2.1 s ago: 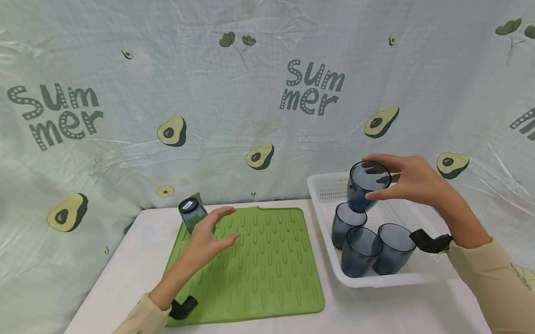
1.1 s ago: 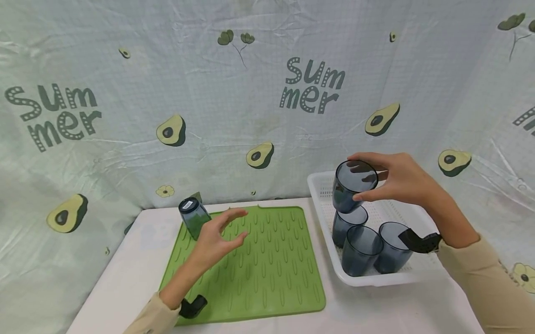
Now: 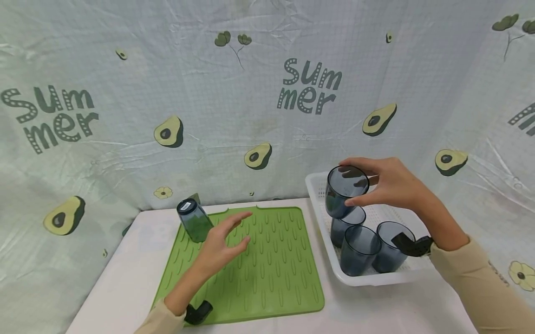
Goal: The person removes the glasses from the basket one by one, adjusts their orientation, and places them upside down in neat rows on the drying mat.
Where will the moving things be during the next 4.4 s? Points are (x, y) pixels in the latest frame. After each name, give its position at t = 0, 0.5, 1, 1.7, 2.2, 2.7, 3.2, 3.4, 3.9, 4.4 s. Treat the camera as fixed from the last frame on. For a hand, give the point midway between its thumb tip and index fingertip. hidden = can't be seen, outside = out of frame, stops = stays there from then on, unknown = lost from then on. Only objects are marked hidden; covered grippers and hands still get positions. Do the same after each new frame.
blue translucent drinking glass: (345, 191) (340, 193) (335, 193) (324, 196) (317, 200) (312, 204) (310, 205) (309, 204) (301, 201) (288, 209)
left hand: (248, 226) (252, 227) (256, 228) (258, 230) (273, 227) (284, 223) (288, 223) (287, 222) (275, 216) (258, 204)
right hand: (339, 186) (333, 186) (328, 189) (317, 194) (313, 198) (310, 200) (310, 200) (311, 199) (309, 194) (304, 211)

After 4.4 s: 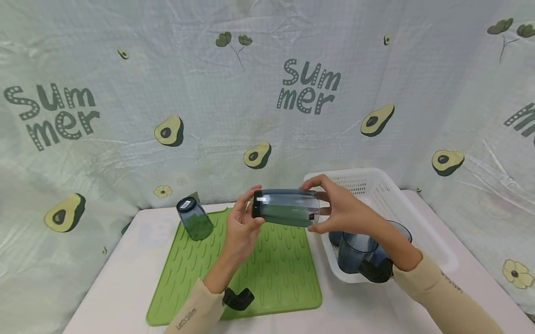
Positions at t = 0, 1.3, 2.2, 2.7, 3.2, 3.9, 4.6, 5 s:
blue translucent drinking glass: (287, 207) (278, 216) (256, 212) (241, 212) (228, 208) (225, 209) stops
left hand: (257, 202) (260, 204) (245, 200) (230, 197) (220, 194) stops
right hand: (303, 209) (309, 204) (371, 226) (384, 234) (383, 236) stops

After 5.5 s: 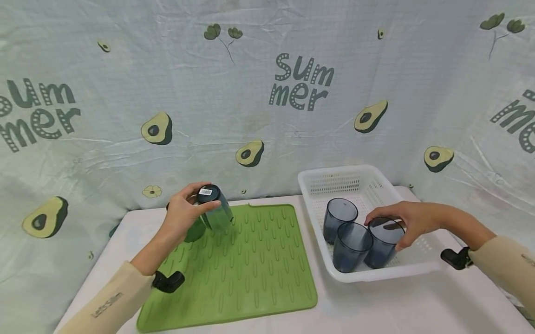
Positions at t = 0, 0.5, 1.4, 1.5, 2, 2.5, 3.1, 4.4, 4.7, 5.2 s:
blue translucent drinking glass: (384, 242) (383, 241) (384, 240) (383, 240) (384, 240) (381, 238) (377, 223) (377, 207) (387, 201) (397, 195)
right hand: (376, 236) (375, 235) (375, 234) (376, 235) (376, 235) (374, 231) (369, 215) (368, 201) (378, 193) (390, 187)

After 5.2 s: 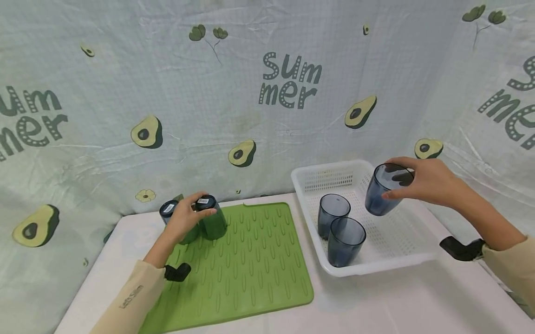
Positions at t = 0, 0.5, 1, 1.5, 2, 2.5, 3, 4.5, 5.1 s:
blue translucent drinking glass: (387, 189) (383, 188) (372, 182) (368, 184) (365, 187) (361, 188) (356, 189) (350, 192) (338, 197)
left hand: (210, 200) (212, 201) (209, 202) (210, 202) (211, 202) (210, 202) (211, 202) (222, 209) (243, 216)
right hand: (381, 182) (376, 179) (365, 174) (362, 176) (358, 178) (352, 183) (348, 184) (340, 188) (330, 193)

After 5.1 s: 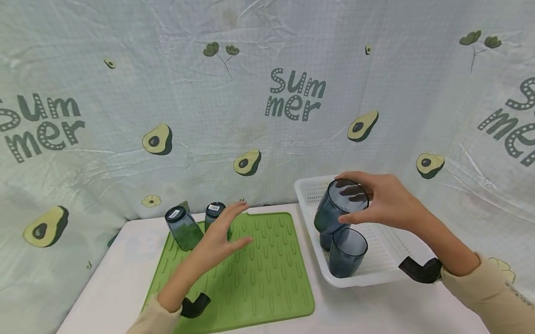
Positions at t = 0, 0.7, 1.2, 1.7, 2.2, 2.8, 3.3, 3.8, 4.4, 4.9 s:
blue translucent drinking glass: (340, 205) (332, 206) (321, 209) (316, 211) (314, 213) (311, 215) (307, 217) (302, 215) (296, 218) (292, 222)
left hand: (248, 222) (266, 224) (279, 228) (285, 225) (288, 226) (284, 228) (279, 229) (269, 217) (265, 211) (267, 214)
right hand: (333, 201) (326, 202) (320, 206) (317, 207) (317, 209) (314, 208) (318, 212) (318, 216) (309, 224) (303, 230)

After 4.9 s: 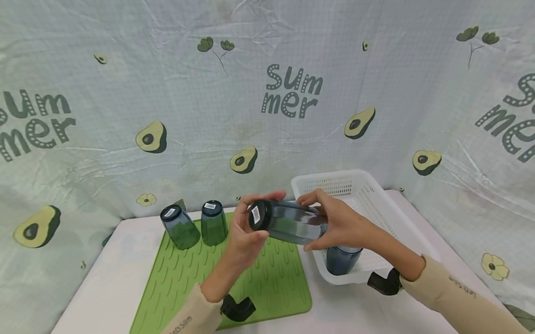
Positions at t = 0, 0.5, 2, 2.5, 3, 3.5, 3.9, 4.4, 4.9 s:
blue translucent drinking glass: (288, 221) (286, 221) (268, 219) (260, 224) (251, 225) (243, 225) stops
left hand: (263, 213) (265, 211) (256, 207) (249, 212) (242, 213) (234, 214) stops
right hand: (300, 229) (296, 229) (302, 227) (322, 235) (344, 238) stops

